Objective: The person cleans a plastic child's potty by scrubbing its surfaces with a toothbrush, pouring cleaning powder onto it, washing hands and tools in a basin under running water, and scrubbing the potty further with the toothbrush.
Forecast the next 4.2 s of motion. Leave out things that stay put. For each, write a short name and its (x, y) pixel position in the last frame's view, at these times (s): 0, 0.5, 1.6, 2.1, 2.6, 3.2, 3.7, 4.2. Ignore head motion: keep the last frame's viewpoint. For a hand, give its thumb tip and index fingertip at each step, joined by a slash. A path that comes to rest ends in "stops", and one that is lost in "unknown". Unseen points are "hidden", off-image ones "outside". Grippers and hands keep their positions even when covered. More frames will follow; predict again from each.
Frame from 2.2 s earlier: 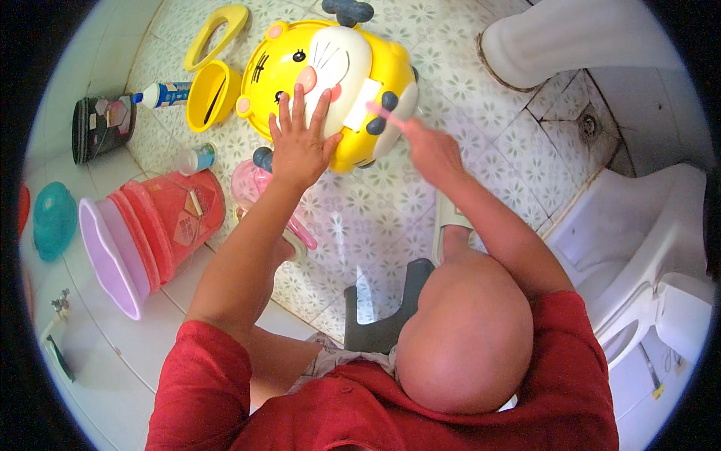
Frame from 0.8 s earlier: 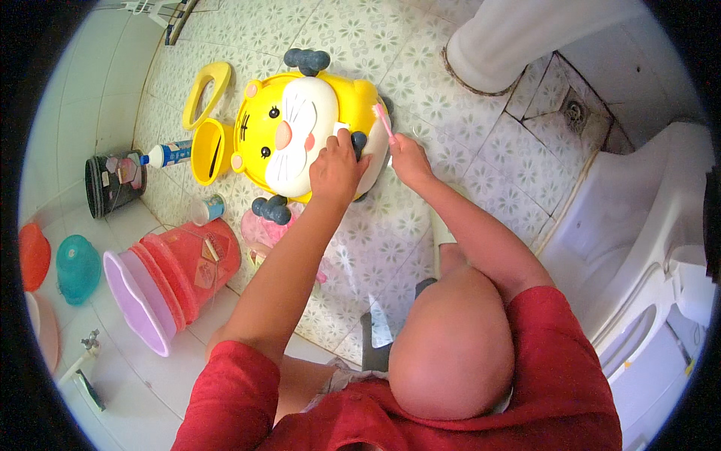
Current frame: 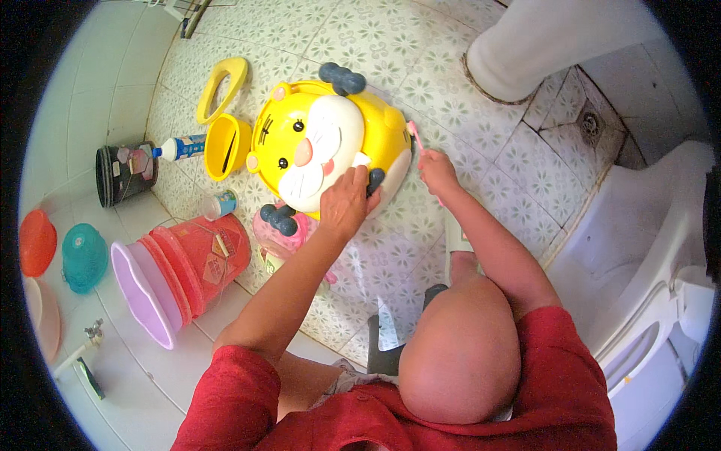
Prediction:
yellow and gray tiger potty: (329, 147) (332, 153) (294, 160) (277, 174) (289, 176) (289, 171) (296, 179) (300, 184)
pink toothbrush: (419, 142) (442, 143) (362, 133) (361, 122) (410, 142) (392, 148) (406, 146) (400, 138)
left hand: (377, 187)/(363, 177) (368, 177)/(345, 165) (257, 189)/(276, 188) (299, 201)/(237, 171) (287, 184)/(245, 156) (283, 185)/(231, 156) (289, 209)/(248, 175) (308, 225)/(269, 182)
right hand: (418, 150)/(419, 159) (427, 138)/(426, 142) (373, 175)/(382, 153) (363, 164)/(378, 147) (406, 161)/(401, 162) (404, 164)/(394, 165) (407, 157)/(401, 155) (378, 142)/(391, 145)

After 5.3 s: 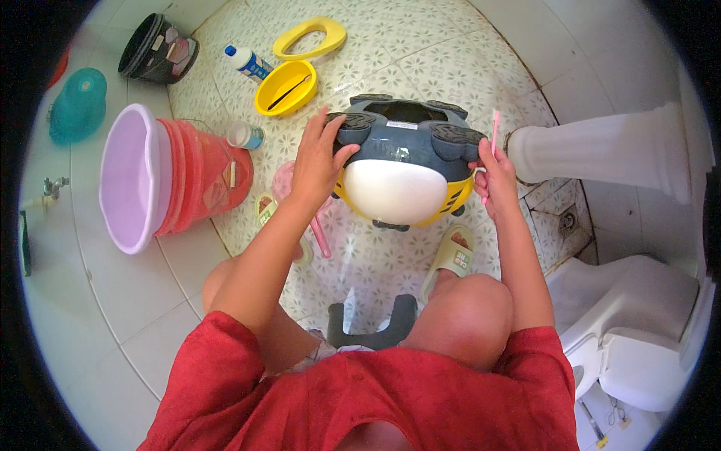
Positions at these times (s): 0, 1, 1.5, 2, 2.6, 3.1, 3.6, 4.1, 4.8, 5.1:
yellow and gray tiger potty: (403, 160) (410, 156) (411, 159) (404, 160) (417, 152) (415, 151) (411, 157) (406, 126) (413, 124) (418, 126)
pink toothbrush: (493, 144) (439, 145) (447, 140) (447, 155) (470, 125) (459, 121) (447, 134) (423, 163) (442, 143) (450, 140)
left hand: (351, 142)/(333, 110) (370, 133)/(361, 113) (368, 140)/(360, 116) (354, 137)/(353, 119) (347, 128)/(350, 106) (356, 111)/(347, 120) (352, 130)/(349, 147) (356, 170)/(352, 167) (371, 150)/(365, 166) (379, 154)/(375, 166)
right hand: (485, 137)/(477, 147) (452, 181)/(440, 144) (450, 182)/(443, 139) (442, 178)/(451, 142) (463, 148)/(471, 123) (461, 142)/(466, 119) (441, 163)/(458, 148) (429, 181)/(437, 177) (439, 164)/(450, 175) (448, 162)/(450, 170)

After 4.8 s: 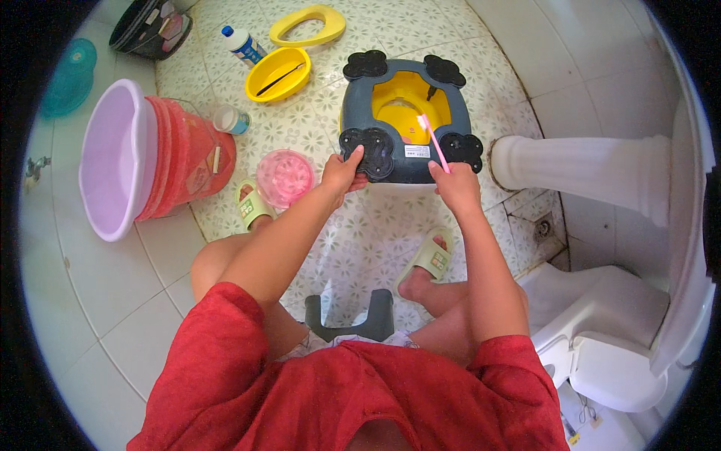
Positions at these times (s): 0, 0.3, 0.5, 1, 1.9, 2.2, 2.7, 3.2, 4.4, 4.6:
yellow and gray tiger potty: (408, 122) (410, 123) (408, 126) (396, 123) (427, 156) (406, 128) (384, 139) (382, 141) (376, 132) (376, 132)
pink toothbrush: (435, 143) (442, 141) (429, 136) (399, 102) (468, 123) (422, 85) (394, 92) (419, 202) (342, 170) (326, 191)
left hand: (362, 143)/(353, 158) (369, 147)/(364, 158) (373, 165)/(367, 167) (360, 131)/(350, 137) (361, 168)/(360, 156) (361, 201)/(354, 181) (367, 213)/(356, 188) (345, 208)/(329, 186) (271, 149)/(274, 141) (236, 113)/(235, 103)
right hand: (430, 164)/(438, 175) (439, 162)/(439, 169) (437, 163)/(435, 159) (403, 129)/(414, 134) (452, 109)/(443, 118) (403, 88)/(426, 102) (376, 91)/(379, 101) (401, 202)/(399, 198) (347, 185)/(341, 175) (334, 207)/(328, 201)

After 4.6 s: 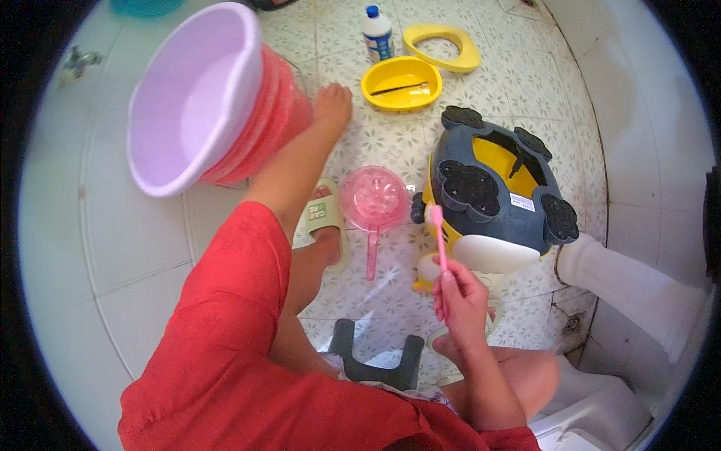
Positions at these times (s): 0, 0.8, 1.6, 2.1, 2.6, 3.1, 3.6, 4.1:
pink toothbrush: (442, 248) (414, 176) (512, 313) (554, 272) (579, 271) (582, 276) stops
powder jar with blue label: (338, 116) (367, 157) (486, 331) (531, 289) (546, 261) (554, 262) (554, 263) (561, 261)
clear plastic jar lid: (331, 110) (350, 151) (482, 326) (534, 288) (515, 254) (517, 249) (516, 243) (517, 241)
left hand: (344, 102)/(346, 89) (343, 171)/(370, 117) (495, 365)/(522, 299) (534, 280)/(496, 237) (533, 226)/(489, 216) (535, 230)/(489, 202) (534, 224)/(486, 196) (533, 222)/(485, 193)
right hand: (447, 269)/(439, 257) (390, 204)/(398, 185) (518, 317)/(488, 306) (560, 274)/(533, 260) (574, 262)/(560, 258) (581, 264)/(567, 260) (584, 264)/(568, 260) (588, 265)/(572, 259)

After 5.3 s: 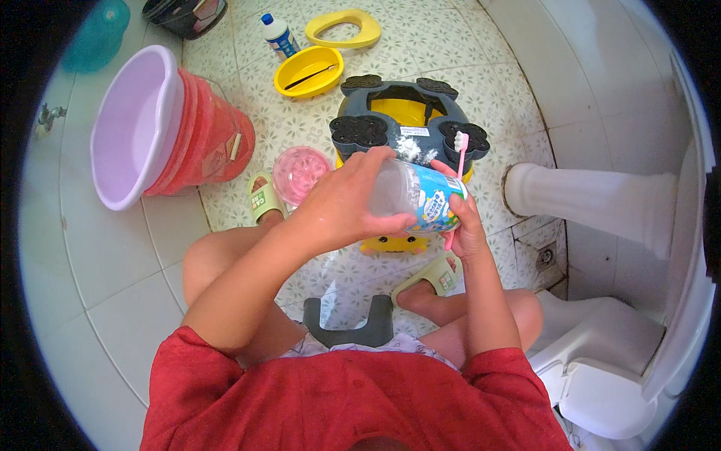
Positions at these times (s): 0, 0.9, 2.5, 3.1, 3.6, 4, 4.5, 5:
pink toothbrush: (460, 175) (440, 190) (317, 135) (415, 173) (417, 154) (410, 143) (414, 147) (456, 150)
powder jar with blue label: (422, 197) (407, 210) hidden (293, 132) stops
clear plastic jar lid: (390, 192) (377, 208) hidden (291, 129) stops
left hand: (403, 220)/(389, 153) (385, 234)/(388, 165) (304, 139)/(309, 110) (370, 158)/(385, 141) (354, 149)/(377, 126) (352, 166)/(367, 137) (387, 138)/(402, 110) (436, 174)/(436, 131)
right hand: (453, 192)/(434, 163) (440, 191)/(413, 185) (312, 148)/(313, 142) (421, 204)/(422, 169) (427, 188)/(422, 154) (419, 181)/(414, 147) (427, 183)/(421, 152) (459, 179)/(459, 149)

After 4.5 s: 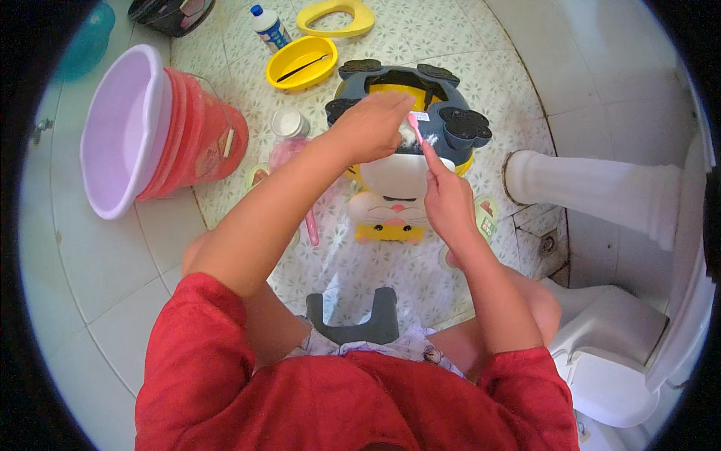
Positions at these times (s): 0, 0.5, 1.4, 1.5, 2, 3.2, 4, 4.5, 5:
pink toothbrush: (419, 136) (463, 140) (460, 132) (466, 133) (419, 107) (377, 87) (393, 84) stops
left hand: (391, 127)/(406, 99) (442, 164)/(442, 120) (434, 186)/(441, 135) (429, 186)/(428, 134) (408, 160)/(412, 133) (365, 114)/(374, 101) (378, 116)/(391, 108) (370, 115)/(379, 104) (376, 95)/(388, 90)
right hand: (433, 174)/(427, 142) (467, 170)/(467, 139) (469, 166)/(467, 137) (473, 166)/(470, 137) (432, 133)/(426, 114) (380, 113)/(384, 114) (393, 110)/(396, 110) stops

